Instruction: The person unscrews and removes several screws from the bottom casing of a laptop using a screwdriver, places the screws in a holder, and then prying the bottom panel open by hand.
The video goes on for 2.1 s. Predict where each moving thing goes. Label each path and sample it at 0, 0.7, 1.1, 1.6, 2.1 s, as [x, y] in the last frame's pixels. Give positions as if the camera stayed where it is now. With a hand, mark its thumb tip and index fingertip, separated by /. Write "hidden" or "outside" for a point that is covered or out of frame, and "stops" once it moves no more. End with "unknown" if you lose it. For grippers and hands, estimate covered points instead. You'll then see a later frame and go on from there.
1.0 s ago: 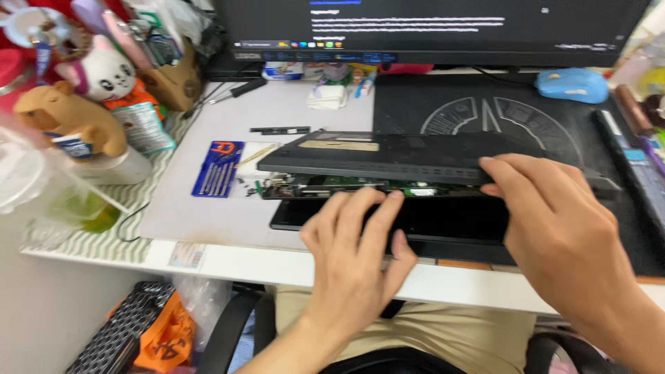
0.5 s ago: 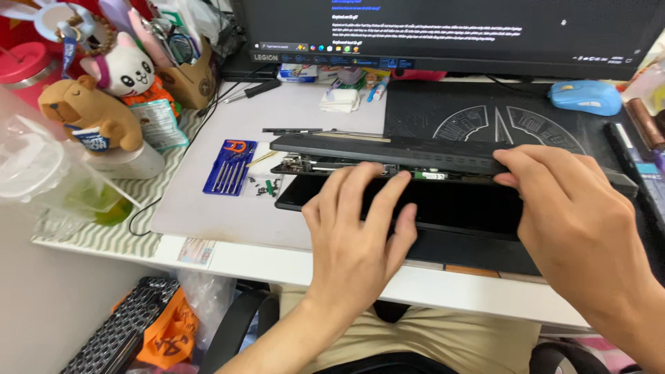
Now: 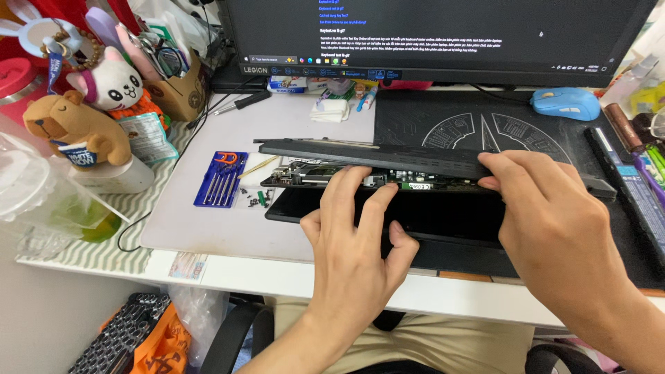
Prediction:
left hand: [394, 230]/[395, 190] [390, 170]/[357, 184] [388, 157]/[356, 185] stops
right hand: [521, 187]/[483, 159] [525, 183]/[485, 167] [512, 185]/[488, 163] [594, 187]/[574, 162] [582, 188]/[569, 162]

